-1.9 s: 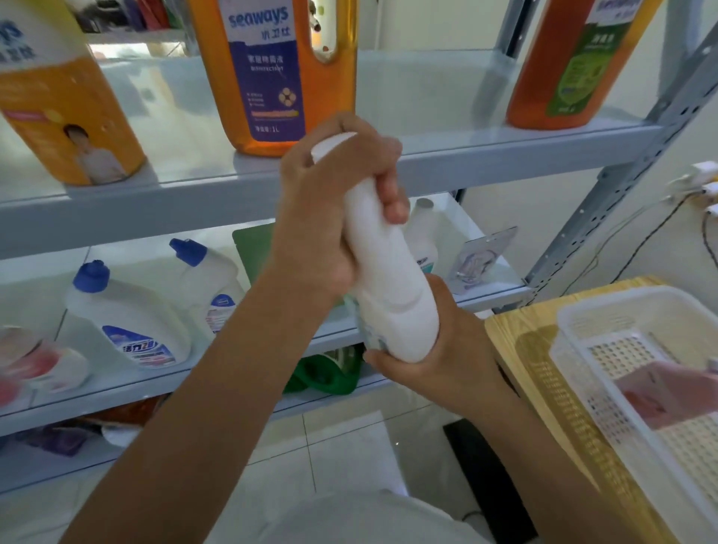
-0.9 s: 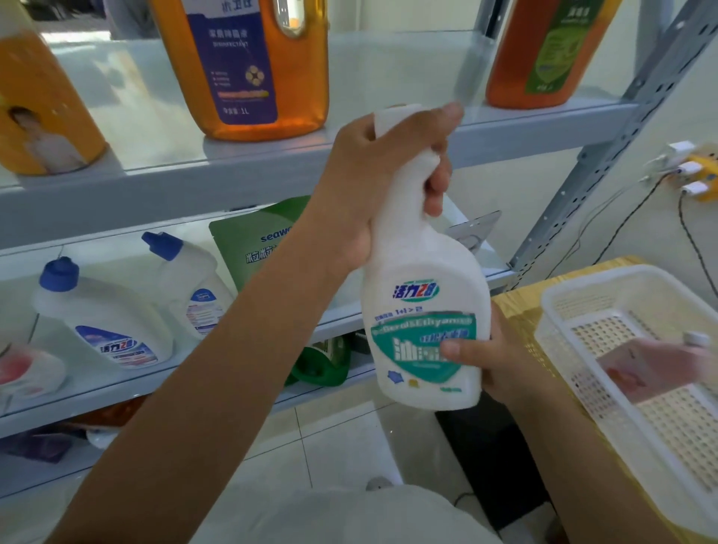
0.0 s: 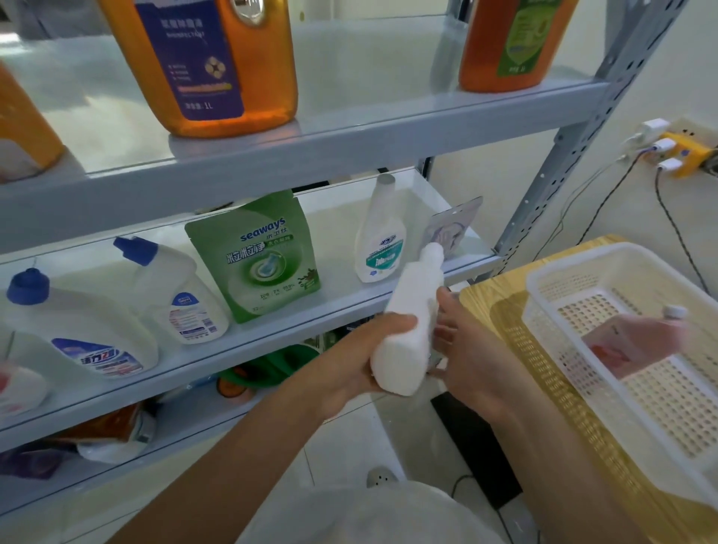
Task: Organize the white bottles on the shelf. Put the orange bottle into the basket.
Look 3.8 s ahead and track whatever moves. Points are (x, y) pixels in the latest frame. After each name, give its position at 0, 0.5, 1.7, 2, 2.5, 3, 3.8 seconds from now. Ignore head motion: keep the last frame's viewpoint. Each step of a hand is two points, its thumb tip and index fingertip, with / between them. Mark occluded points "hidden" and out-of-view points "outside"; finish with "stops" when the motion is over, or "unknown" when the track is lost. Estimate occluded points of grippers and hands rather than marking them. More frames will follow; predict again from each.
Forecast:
white cleaner bottle with teal label: (411, 320) (433, 306) (475, 28) outside outside outside outside
orange bottle with green label: (516, 31) (516, 31) (516, 31) (516, 31) (516, 31) (516, 31) outside
left hand: (421, 322)/(412, 312) (405, 309)/(406, 311) (437, 187)/(406, 137) (382, 144)/(356, 120) (383, 138)/(356, 116) (422, 134)/(404, 111) (443, 140)/(430, 103)
right hand: (433, 294)/(412, 305) (440, 276)/(429, 268) (468, 127)/(472, 74) (451, 4)/outside (415, 16)/outside (421, 43)/(428, 4) outside

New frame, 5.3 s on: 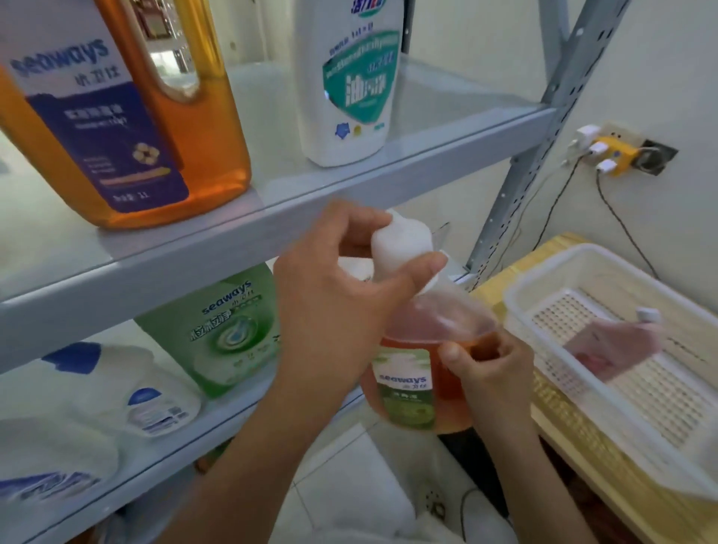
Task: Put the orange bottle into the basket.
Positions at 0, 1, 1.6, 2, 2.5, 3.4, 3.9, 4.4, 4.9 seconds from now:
orange bottle with green label: (426, 359) (520, 347) (558, 343) (566, 349) (575, 348) (587, 358) (608, 364) stops
white screw cap: (403, 249) (523, 252) (584, 240) (605, 251) (534, 196) (675, 270) (706, 266) (679, 267) (686, 268)
left hand: (452, 266)/(402, 220) (533, 270)/(503, 195) (580, 261)/(541, 188) (553, 300)/(546, 187) (494, 203)/(484, 159) (611, 289)/(598, 221) (618, 271)/(604, 196) (626, 287)/(531, 109) (638, 284)/(548, 99)
right hand: (434, 348)/(445, 340) (525, 344)/(529, 327) (556, 337)/(572, 339) (569, 341)/(578, 336) (616, 348)/(577, 339) (581, 353)/(575, 340) (607, 350)/(586, 347) (608, 355)/(592, 349) (604, 351)/(593, 353)

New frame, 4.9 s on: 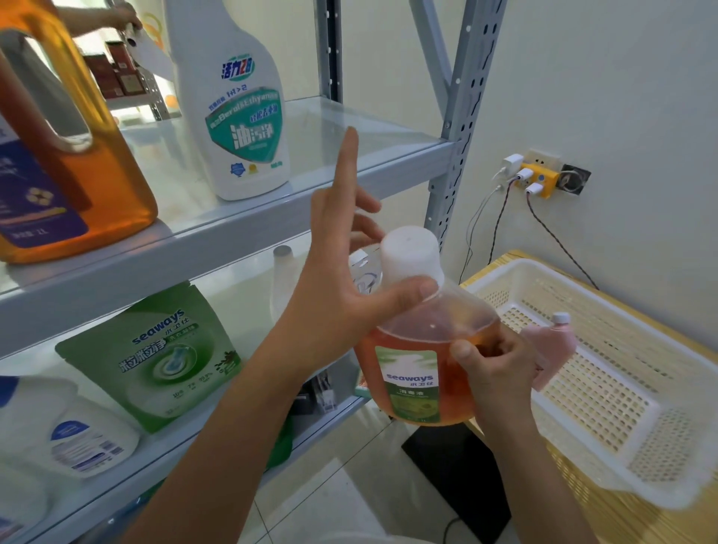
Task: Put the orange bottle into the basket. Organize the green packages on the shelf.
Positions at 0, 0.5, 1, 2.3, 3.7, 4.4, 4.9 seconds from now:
orange bottle with green label: (423, 352) (426, 356) (503, 362) (625, 401) hidden hidden hidden
white screw cap: (412, 258) (416, 263) (511, 273) (645, 368) hidden hidden hidden
left hand: (433, 279)/(351, 139) (437, 279)/(364, 144) (534, 283)/(479, 166) (576, 428)/(544, 421) unknown
right hand: (444, 342)/(451, 347) (448, 348)/(451, 343) (530, 362)/(530, 365) (620, 403)/(661, 390) outside unknown

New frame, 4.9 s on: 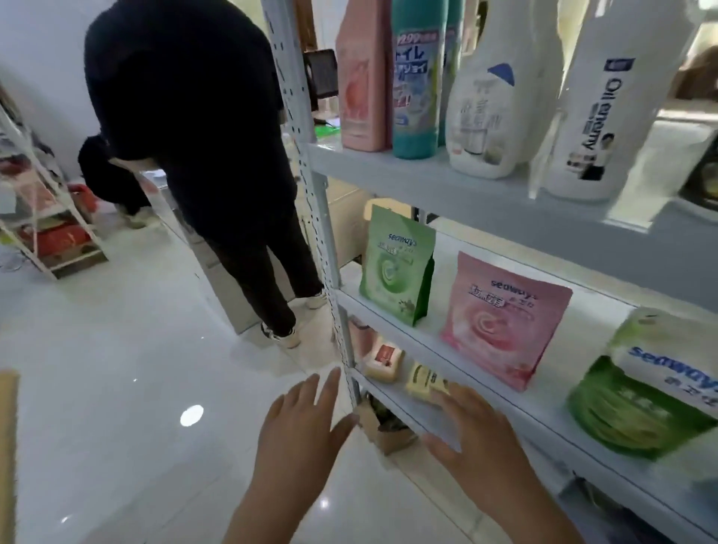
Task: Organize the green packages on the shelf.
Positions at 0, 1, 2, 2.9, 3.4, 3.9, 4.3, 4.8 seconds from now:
green Seaways pouch: (397, 267) (396, 262) (350, 267) (345, 257) (359, 257) (362, 272) (362, 281) (344, 281)
left hand: (359, 402)/(339, 349) (360, 275)/(360, 257) (351, 253)/(335, 263) (339, 246)/(339, 259) (333, 256)/(352, 291) (336, 279)/(328, 261) (331, 293)/(332, 282) (337, 262)/(316, 275)
right hand: (416, 425)/(423, 383) (391, 294)/(412, 286) (345, 283)/(342, 297) (329, 261)/(320, 257) (334, 249)/(345, 242) (349, 278)/(352, 288) (357, 275)/(345, 291) (354, 259)/(347, 264)

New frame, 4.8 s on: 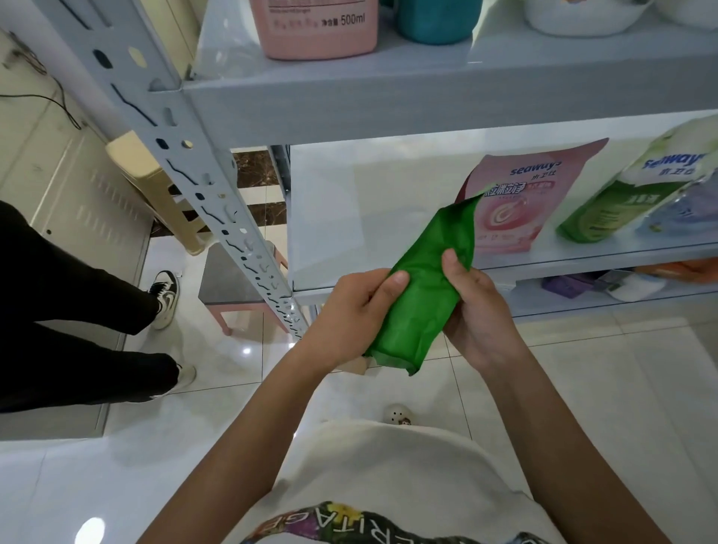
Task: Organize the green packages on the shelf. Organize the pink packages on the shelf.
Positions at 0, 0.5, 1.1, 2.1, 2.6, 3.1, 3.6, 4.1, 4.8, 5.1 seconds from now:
green Seaways pouch: (426, 286) (382, 287) (396, 269) (388, 238) (374, 199) (363, 214) (368, 223) (369, 215) stops
pink Seaways pouch: (522, 200) (522, 200) (522, 200) (522, 200) (522, 200) (522, 200) (522, 200) (522, 200) (529, 206) (576, 205)
left hand: (401, 271)/(384, 310) (362, 252)/(381, 282) (351, 280)/(369, 281) (355, 267)/(342, 244) (343, 211)/(331, 207) (336, 257)/(321, 250) (342, 264)/(329, 256) (364, 306)/(351, 285) (448, 312)/(463, 261) (488, 287)/(469, 261)
right hand: (441, 252)/(410, 263) (371, 321)/(383, 302) (439, 284)/(428, 262) (399, 276)/(400, 241) (395, 229)/(404, 208) (394, 242)/(400, 234) (399, 250)/(405, 245) (474, 275)/(475, 256) (520, 242)/(522, 233) (548, 254)/(541, 240)

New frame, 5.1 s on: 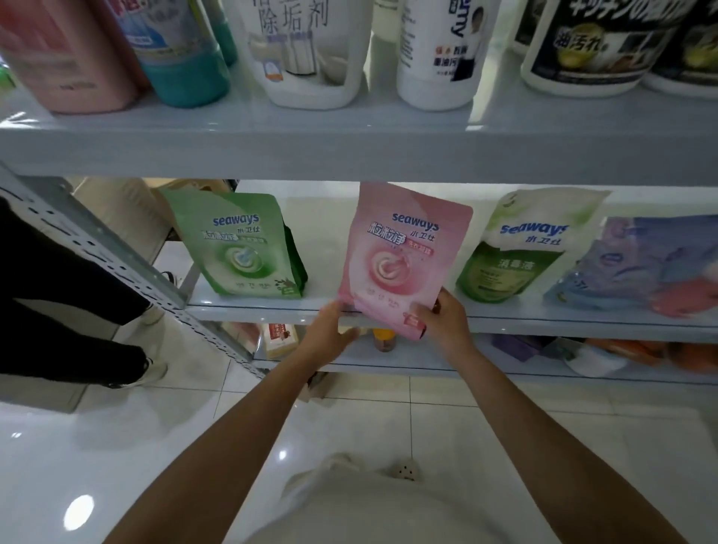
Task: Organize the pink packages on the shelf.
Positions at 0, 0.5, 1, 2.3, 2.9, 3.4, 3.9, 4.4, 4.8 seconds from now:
pink Seaways pouch: (402, 260) (368, 299) (378, 322) (353, 351) (395, 358) (361, 366) (366, 351) (377, 330) (424, 289)
left hand: (358, 330)/(351, 302) (356, 295)/(364, 316) (364, 313)/(378, 338) (368, 296)/(362, 341) (402, 353)/(384, 394) (356, 292)/(342, 320) (376, 289)/(376, 331) (342, 281)/(330, 280) (329, 267)/(339, 309)
right hand: (415, 307)/(415, 291) (399, 342)/(396, 333) (398, 323)/(419, 331) (348, 366)/(375, 339) (422, 271)/(421, 277) (384, 325)/(394, 339) (405, 276)/(387, 288) (397, 398)/(407, 349) (433, 332)/(437, 317)

